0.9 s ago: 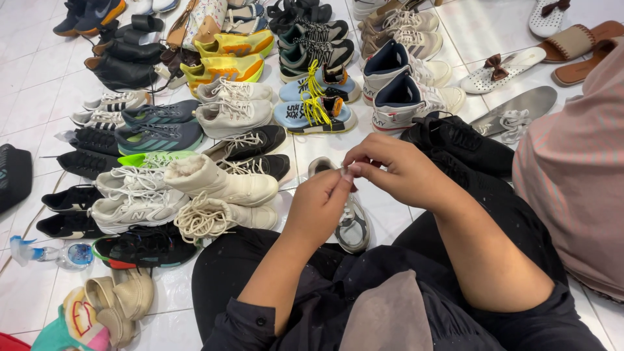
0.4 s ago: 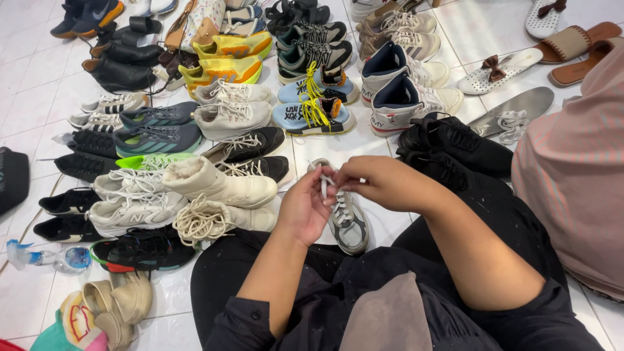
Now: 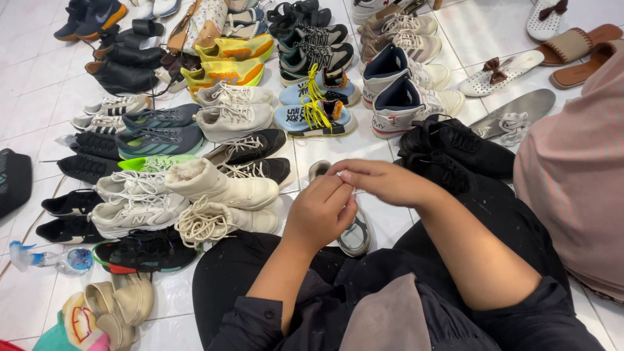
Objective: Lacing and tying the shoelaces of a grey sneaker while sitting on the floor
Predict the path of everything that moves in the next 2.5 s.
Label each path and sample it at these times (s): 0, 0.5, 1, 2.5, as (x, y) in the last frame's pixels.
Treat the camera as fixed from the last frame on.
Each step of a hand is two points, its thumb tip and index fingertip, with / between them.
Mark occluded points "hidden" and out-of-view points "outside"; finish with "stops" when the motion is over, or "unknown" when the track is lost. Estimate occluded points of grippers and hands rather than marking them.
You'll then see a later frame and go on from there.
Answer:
white shoelace: (342, 175) (350, 191) (336, 196) (328, 194)
left hand: (351, 194)/(350, 188) (349, 187)/(350, 179) (274, 211)/(271, 212) (311, 197)/(313, 201)
right hand: (344, 167)/(328, 169) (341, 170)/(334, 174) (431, 136)/(430, 137) (341, 187)/(351, 189)

